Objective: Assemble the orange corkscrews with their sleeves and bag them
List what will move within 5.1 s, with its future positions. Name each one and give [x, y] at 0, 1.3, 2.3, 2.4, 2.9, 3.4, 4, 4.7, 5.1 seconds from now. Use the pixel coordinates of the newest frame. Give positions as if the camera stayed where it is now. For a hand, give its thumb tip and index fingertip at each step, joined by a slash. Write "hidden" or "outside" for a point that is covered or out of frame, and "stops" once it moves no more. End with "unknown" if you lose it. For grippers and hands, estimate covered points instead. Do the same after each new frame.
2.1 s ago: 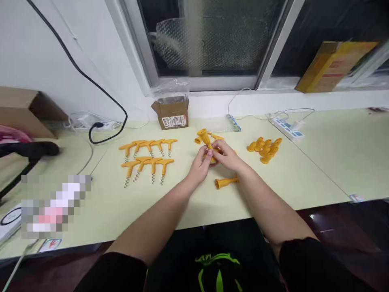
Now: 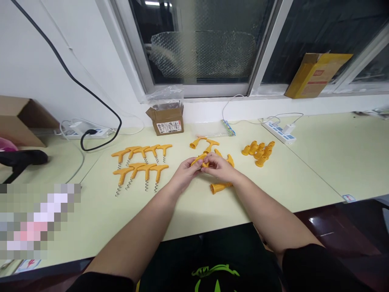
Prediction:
orange T-handle corkscrew: [196, 162] [101, 173] [117, 153] [117, 154] [112, 169] [110, 172] [111, 176] stops
orange corkscrew sleeve: [205, 165] [256, 163] stops
orange T-handle corkscrew: [230, 185] [230, 185] [230, 185] [230, 185] [230, 185] [230, 185] [234, 184] [218, 157] [215, 160]
orange corkscrew sleeve: [217, 188] [217, 188] [217, 188] [217, 188] [217, 188] [217, 188] [217, 188] [202, 159] [201, 164]
left hand: [204, 161]/[205, 161] [111, 176]/[95, 174] [125, 161]/[115, 152] [124, 160]/[113, 152] [117, 172]/[112, 167] [114, 173]/[113, 169] [172, 187]/[176, 176] [209, 164]/[205, 160] [201, 159]/[200, 168]
right hand: [201, 170]/[203, 167] [250, 162]/[253, 163] [252, 163]/[257, 164] [252, 163]/[257, 164] [252, 163]/[257, 164] [256, 161]/[260, 161] [238, 182]/[235, 175] [213, 153]/[215, 149] [211, 163]/[212, 156]

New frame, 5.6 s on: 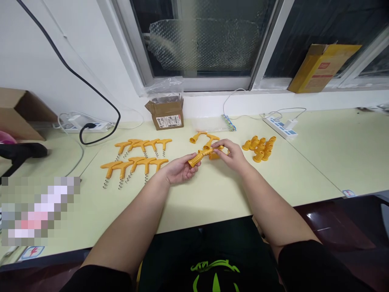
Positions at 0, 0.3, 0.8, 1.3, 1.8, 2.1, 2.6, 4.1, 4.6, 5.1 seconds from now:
orange T-handle corkscrew: [207, 150] [196, 158] [200, 160] [197, 156] [148, 191] [148, 190] [145, 192] stops
orange corkscrew sleeve: [195, 161] [225, 144] [209, 153] [211, 155] [258, 153] [255, 154] [251, 156] stops
orange T-handle corkscrew: [228, 155] [228, 155] [228, 155] [228, 155] [228, 155] [228, 155] [224, 155] [198, 153] [194, 153] [185, 148]
orange corkscrew sleeve: [214, 157] [214, 157] [214, 157] [214, 157] [214, 157] [214, 157] [214, 157] [211, 150] [207, 153] [223, 149]
left hand: [197, 154]/[199, 165] [199, 156]/[198, 163] [206, 156]/[208, 160] [201, 154]/[202, 159] [153, 202]/[152, 197] [149, 200]/[151, 196] [151, 193]/[151, 190] [203, 148]/[200, 149] [197, 148]/[195, 153] [191, 144]/[189, 147]
right hand: [214, 151]/[213, 149] [222, 141]/[228, 138] [208, 157]/[206, 152] [210, 159]/[212, 152] [255, 155]/[256, 151] [241, 158]/[240, 153] [222, 159]/[220, 156] [215, 147]/[216, 148] [213, 153]/[212, 152] [221, 152]/[219, 145]

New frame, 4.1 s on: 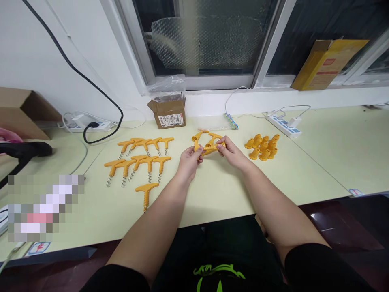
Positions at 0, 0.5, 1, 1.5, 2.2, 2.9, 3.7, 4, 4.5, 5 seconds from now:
orange T-handle corkscrew: [200, 151] [196, 152] [187, 146] [195, 150] [120, 194] [134, 193] hidden hidden [135, 192] [135, 192]
orange corkscrew sleeve: [213, 148] [209, 151] [226, 147] [245, 152] stops
orange T-handle corkscrew: [219, 148] [219, 148] [219, 148] [219, 148] [220, 149] [220, 149] [221, 151] [221, 151] [217, 146] [201, 152]
orange corkscrew sleeve: [206, 151] [206, 151] [206, 151] [206, 151] [206, 152] [206, 151] [208, 153] [208, 153] [209, 143] [216, 142]
left hand: [205, 146]/[202, 147] [199, 146]/[197, 151] [193, 142]/[191, 146] [198, 143]/[188, 143] [125, 198]/[118, 195] [137, 197]/[132, 192] [155, 190]/[154, 184] [155, 186]/[151, 179] [208, 157]/[201, 146] [203, 147]/[195, 143]
right hand: [217, 145]/[218, 146] [215, 151]/[214, 150] [224, 150]/[222, 143] [242, 149]/[245, 147] [219, 154]/[217, 145] [220, 154]/[217, 148] [220, 154]/[218, 149] [219, 153]/[216, 151] [214, 147]/[212, 144] [209, 152]/[209, 143]

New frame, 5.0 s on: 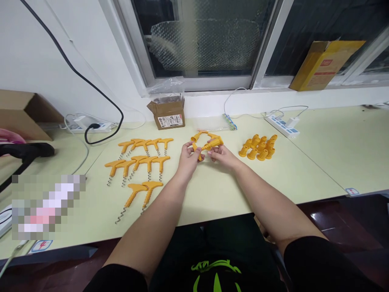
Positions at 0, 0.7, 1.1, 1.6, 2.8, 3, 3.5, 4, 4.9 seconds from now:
orange T-handle corkscrew: [199, 152] [185, 146] [190, 147] [191, 147] [130, 188] [119, 195] stops
orange corkscrew sleeve: [215, 143] [225, 141] [235, 145] [242, 147] stops
orange T-handle corkscrew: [213, 137] [213, 137] [213, 137] [213, 137] [213, 137] [213, 137] [213, 137] [208, 141] [197, 150]
orange corkscrew sleeve: [208, 145] [208, 145] [208, 145] [208, 145] [208, 145] [208, 145] [210, 148] [213, 148] [221, 148]
left hand: [202, 147]/[194, 144] [188, 140]/[186, 147] [198, 147]/[196, 144] [198, 147]/[195, 143] unknown
right hand: [208, 152]/[208, 144] [223, 145]/[229, 146] [235, 145]/[234, 141] [242, 146]/[241, 141] [241, 143]/[242, 139] [239, 141]/[240, 137] [207, 156]/[208, 147] unknown

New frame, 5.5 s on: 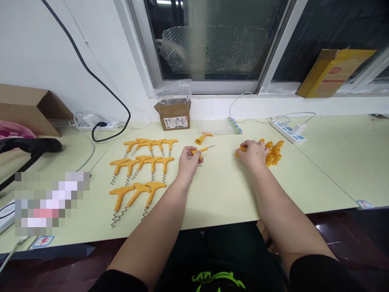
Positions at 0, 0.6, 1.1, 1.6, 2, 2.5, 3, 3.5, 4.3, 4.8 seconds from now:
orange T-handle corkscrew: [196, 151] [189, 147] [98, 195] [107, 197] [108, 196] [106, 199] stops
orange T-handle corkscrew: [207, 135] [207, 135] [207, 135] [207, 135] [207, 135] [207, 135] [207, 135] [207, 139] [205, 147] [203, 147]
orange corkscrew sleeve: [199, 140] [199, 140] [199, 140] [199, 140] [199, 140] [199, 140] [200, 139] [205, 146] [215, 159] [219, 155]
left hand: [200, 152]/[196, 150] [190, 147]/[180, 141] [108, 195]/[98, 191] [112, 196]/[106, 194] [111, 198]/[107, 192] [178, 171]/[176, 161] [202, 149]/[204, 142] [204, 155]/[201, 155] [213, 151]/[197, 138] [205, 147]/[203, 146]
right hand: [240, 150]/[240, 149] [232, 148]/[232, 145] [228, 150]/[227, 149] [232, 150]/[230, 149] [238, 148]/[237, 144] [242, 150]/[244, 148] [234, 145]/[235, 142] [224, 152]/[223, 151] [215, 153]/[215, 155] [217, 150]/[220, 153]

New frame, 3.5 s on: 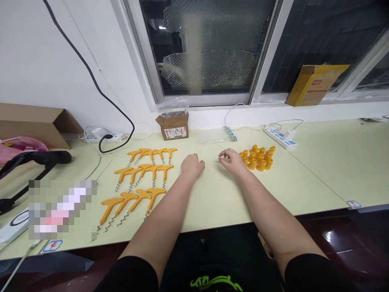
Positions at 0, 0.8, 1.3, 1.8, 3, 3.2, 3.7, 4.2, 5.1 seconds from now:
orange T-handle corkscrew: [204, 146] [202, 154] [200, 154] [202, 161] [199, 158] [197, 156] [192, 151] [193, 152] [78, 219]
orange corkscrew sleeve: [203, 153] [211, 165] [215, 161] [217, 160] [216, 157] [215, 157] [223, 156] [234, 158] hidden
left hand: [202, 162]/[199, 162] [209, 157]/[194, 146] [202, 154]/[200, 153] [206, 154]/[200, 162] [203, 154]/[200, 157] [201, 152]/[199, 157] [200, 151]/[196, 150] [201, 151]/[197, 151] [85, 221]/[74, 225]
right hand: [220, 158]/[219, 157] [211, 159]/[211, 161] [213, 157]/[217, 159] [216, 156]/[219, 158] [213, 161]/[214, 158] [216, 160]/[215, 158] [223, 160]/[218, 153] [232, 161]/[232, 158] [219, 160]/[218, 158]

